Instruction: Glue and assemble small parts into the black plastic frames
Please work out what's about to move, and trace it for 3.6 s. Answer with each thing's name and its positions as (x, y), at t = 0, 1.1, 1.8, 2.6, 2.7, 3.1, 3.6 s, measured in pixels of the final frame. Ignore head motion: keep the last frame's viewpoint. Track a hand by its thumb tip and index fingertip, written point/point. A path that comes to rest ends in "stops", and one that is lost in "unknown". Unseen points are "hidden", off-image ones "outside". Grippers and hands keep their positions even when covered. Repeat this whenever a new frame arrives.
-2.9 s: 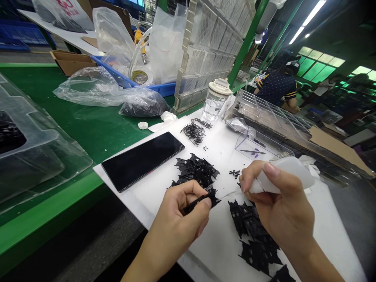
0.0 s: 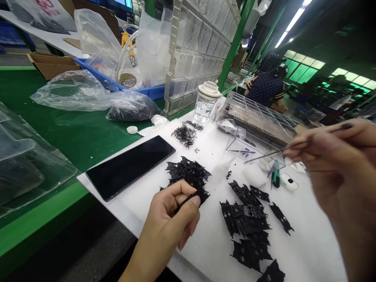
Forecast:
black plastic frame: (192, 201) (190, 201) (196, 191) (197, 188) (202, 189) (199, 196) (190, 182)
thin metal pick tool: (298, 145) (245, 162) (308, 139) hidden hidden hidden hidden
left hand: (202, 193)/(196, 204) (203, 193)/(197, 207) (204, 184)/(197, 189) (194, 187)/(207, 186) (202, 193)/(206, 183) (207, 200)/(211, 185) (191, 187)/(193, 172)
right hand: (295, 141)/(298, 147) (256, 155)/(261, 162) (303, 134)/(304, 138) (278, 149)/(270, 176) (236, 166)/(243, 196) (208, 183)/(232, 205) (217, 178)/(237, 206)

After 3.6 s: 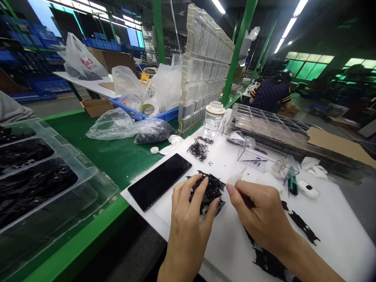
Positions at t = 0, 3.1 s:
black smartphone: (160, 181) (156, 207)
left hand: (210, 196)/(211, 183) (146, 214)/(145, 230)

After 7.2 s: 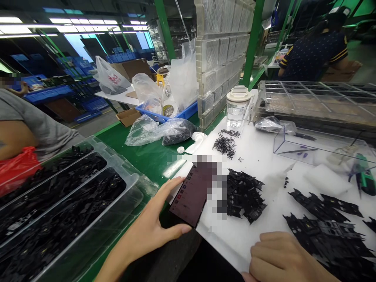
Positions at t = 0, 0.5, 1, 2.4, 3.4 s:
left hand: (188, 221)/(182, 178) (190, 187)/(186, 173) (201, 186)/(187, 168) (349, 261)/(358, 248) outside/(363, 214)

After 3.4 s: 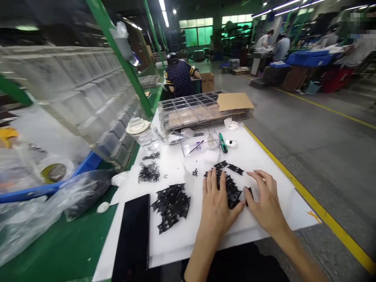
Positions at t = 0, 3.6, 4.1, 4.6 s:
black plastic frame: hidden hidden (231, 178) (219, 180)
left hand: (241, 200)/(225, 171) (248, 195)/(244, 183) (231, 183)/(232, 176) (216, 179)/(226, 176)

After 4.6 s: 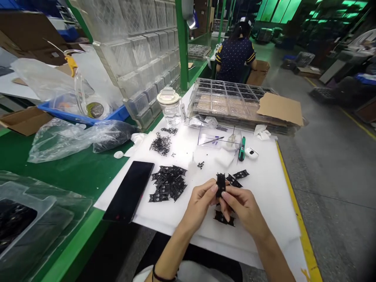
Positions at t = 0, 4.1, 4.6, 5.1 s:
black plastic frame: (221, 186) hidden hidden (190, 213)

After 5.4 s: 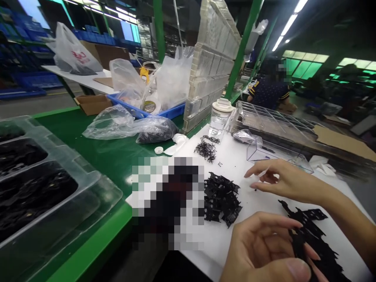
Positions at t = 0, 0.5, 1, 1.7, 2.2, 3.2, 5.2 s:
white glue bottle with needle tip: (247, 189) (257, 163) (251, 163) (246, 170) stops
black plastic frame: (301, 251) (295, 243) (278, 231) (284, 238) (281, 239) (262, 215) (263, 223)
left hand: outside/(296, 227) (306, 261)/(292, 222) (282, 223)/(279, 211) (286, 226)/(285, 218) (288, 232)/(280, 220) (258, 203)/(255, 201) (278, 223)/(266, 224)
right hand: (250, 185)/(245, 178) (250, 168)/(251, 170) (248, 166)/(260, 172) (255, 182)/(250, 184) (254, 180)/(254, 183) unknown

